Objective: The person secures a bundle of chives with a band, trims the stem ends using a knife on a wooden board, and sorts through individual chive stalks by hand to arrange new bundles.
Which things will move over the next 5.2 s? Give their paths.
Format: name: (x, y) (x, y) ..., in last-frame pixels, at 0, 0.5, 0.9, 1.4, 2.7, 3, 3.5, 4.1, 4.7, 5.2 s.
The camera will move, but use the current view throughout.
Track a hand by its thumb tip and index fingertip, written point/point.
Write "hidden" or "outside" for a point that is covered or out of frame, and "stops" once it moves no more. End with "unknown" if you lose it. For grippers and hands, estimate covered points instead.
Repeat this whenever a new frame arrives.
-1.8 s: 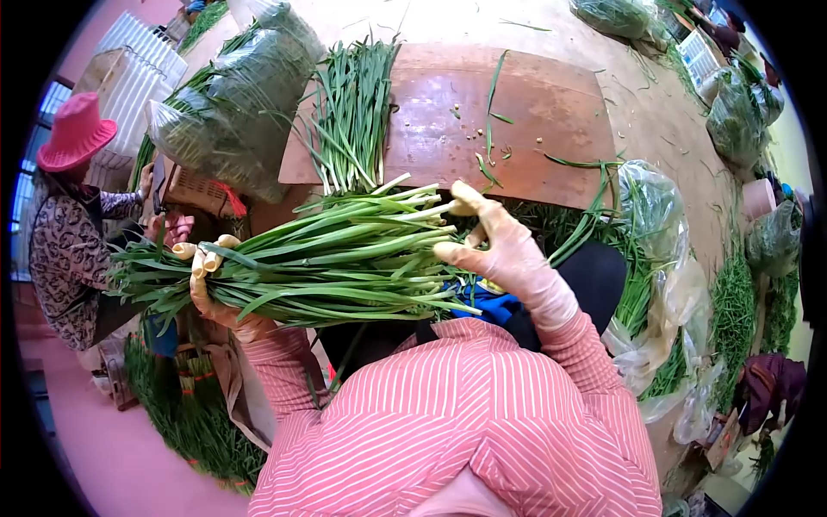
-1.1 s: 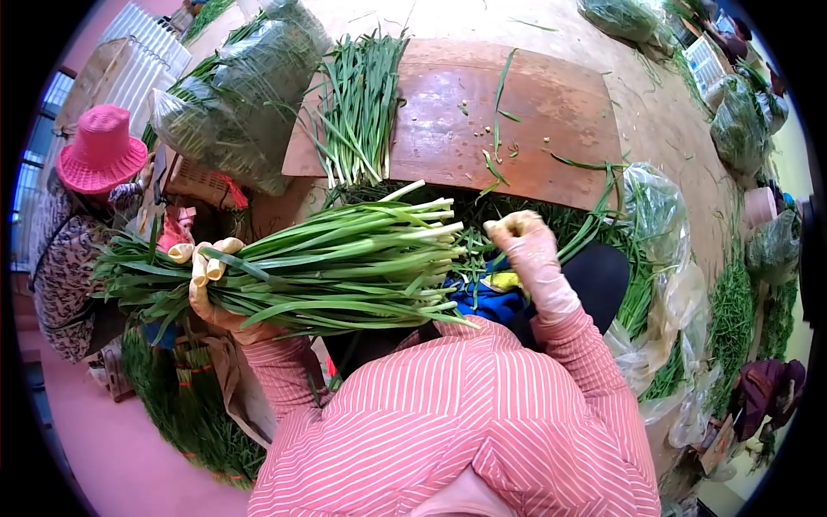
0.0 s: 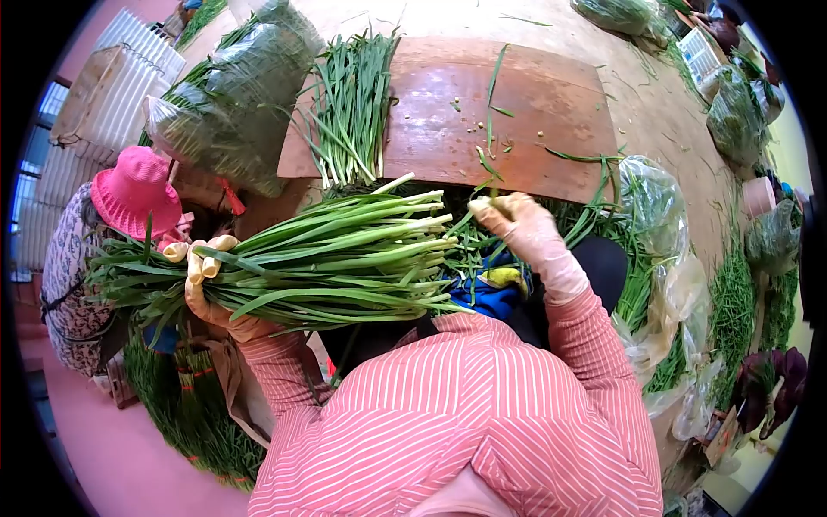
large bunch of chives: (304, 262) (297, 265) (299, 260) (307, 265) (291, 190) (324, 167) (493, 80) (500, 87) stops
small bunch of chives: hidden hidden hidden hidden hidden hidden hidden hidden (455, 132) (420, 120)
left hand: (198, 279)/(175, 254) (199, 275)/(175, 248) (188, 277)/(168, 256) (190, 281)/(167, 256) (197, 203)/(177, 182) (227, 146)/(215, 125) (466, 37)/(453, 47) (431, 126)/(439, 132) (468, 151)/(482, 164) (434, 132)/(455, 134)
right hand: (474, 213)/(487, 207) (493, 214)/(493, 196) (478, 230)/(479, 221) (436, 238)/(427, 229) (465, 89)/(476, 71) (451, 91)/(449, 69) (515, 108)/(540, 76) (512, 166)/(532, 167) (467, 183)/(478, 181) (496, 178)/(514, 183)

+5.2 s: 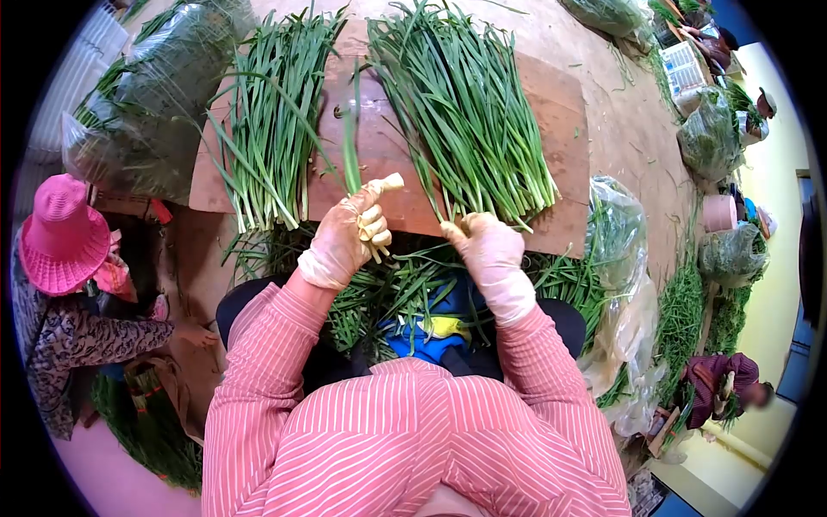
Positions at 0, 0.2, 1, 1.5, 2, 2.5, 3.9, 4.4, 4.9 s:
small bunch of chives: (353, 162) (368, 169) (369, 166) (395, 181) (320, 176) (369, 164) (371, 176) (300, 177) (380, 200)
left hand: (370, 182)/(398, 181) (385, 203)/(408, 207) (385, 196)/(408, 204) (411, 225)/(426, 233) (311, 196)/(346, 192) (400, 224)/(410, 231) (396, 245)/(418, 240) (335, 240)/(372, 214) (406, 260)/(422, 260)
right hand: (445, 229)/(467, 234) (437, 237)/(454, 236) (455, 220)/(463, 232) (407, 266)/(418, 268) (450, 246)/(466, 256) (426, 243)/(447, 241) (387, 177)/(405, 192) (488, 175)/(485, 172) (419, 243)/(421, 251)

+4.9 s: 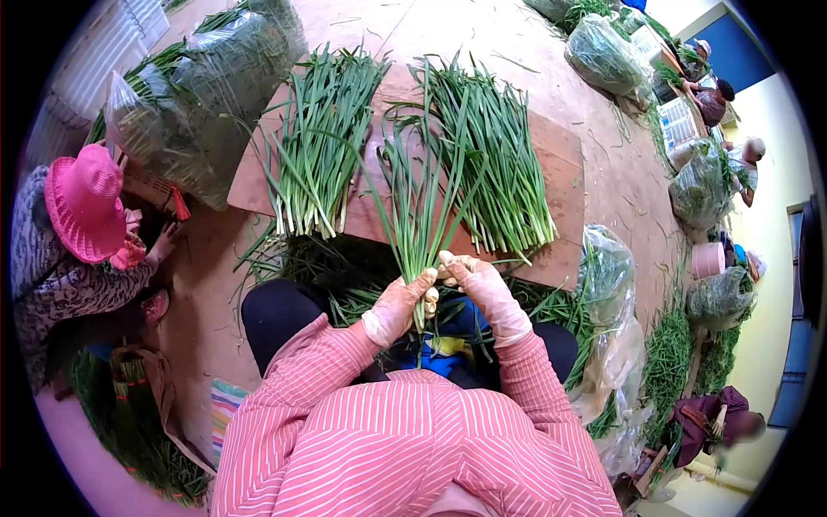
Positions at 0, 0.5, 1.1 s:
right hand: (445, 257)/(442, 268) (439, 260)/(438, 267) (386, 156)/(399, 128)

